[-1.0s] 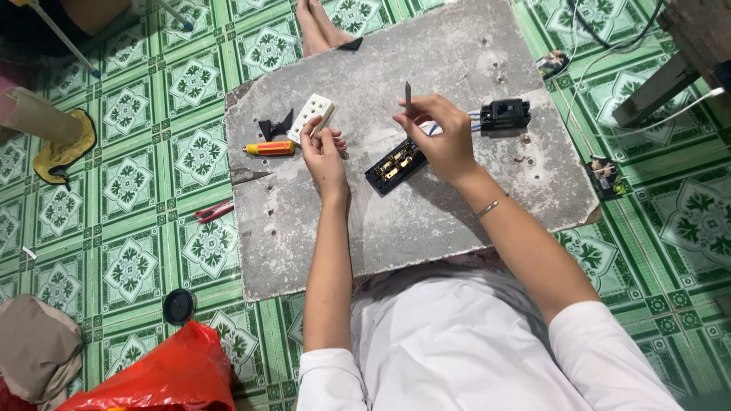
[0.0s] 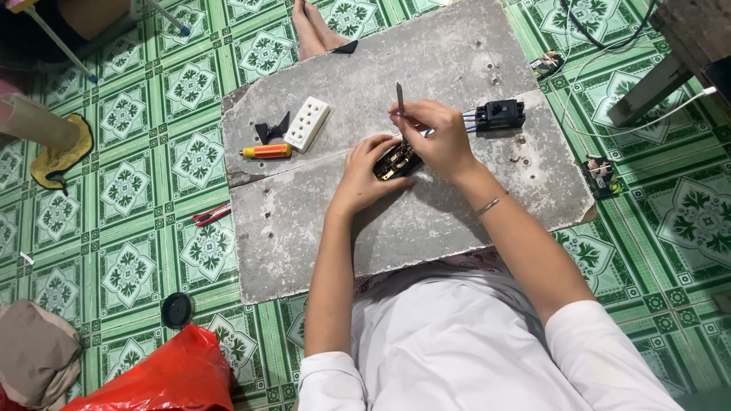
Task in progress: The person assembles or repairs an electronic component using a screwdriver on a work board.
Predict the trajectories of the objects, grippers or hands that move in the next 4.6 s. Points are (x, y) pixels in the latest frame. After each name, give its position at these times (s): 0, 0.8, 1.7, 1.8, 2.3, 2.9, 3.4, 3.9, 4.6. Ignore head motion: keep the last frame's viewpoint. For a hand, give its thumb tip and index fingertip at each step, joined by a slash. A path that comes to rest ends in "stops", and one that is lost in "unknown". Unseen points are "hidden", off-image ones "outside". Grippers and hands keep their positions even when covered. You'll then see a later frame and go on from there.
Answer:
left hand: (415, 188)/(401, 141) (398, 86)/(409, 76) (400, 84)/(408, 77) (402, 84)/(410, 77) (400, 85)/(407, 76) (396, 86)/(402, 76) (390, 91)/(390, 82) (397, 88)/(398, 78) (391, 84)/(409, 81)

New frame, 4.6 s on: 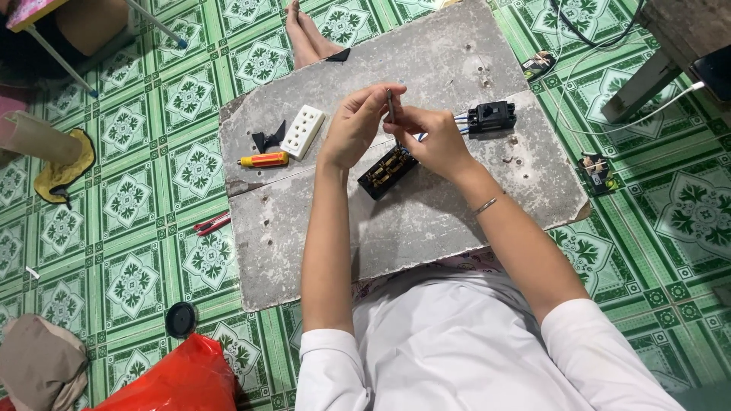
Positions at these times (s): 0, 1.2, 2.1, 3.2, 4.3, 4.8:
left hand: (383, 90)/(400, 85) (377, 92)/(393, 94) (380, 102)/(390, 95) (339, 116)/(354, 108) stops

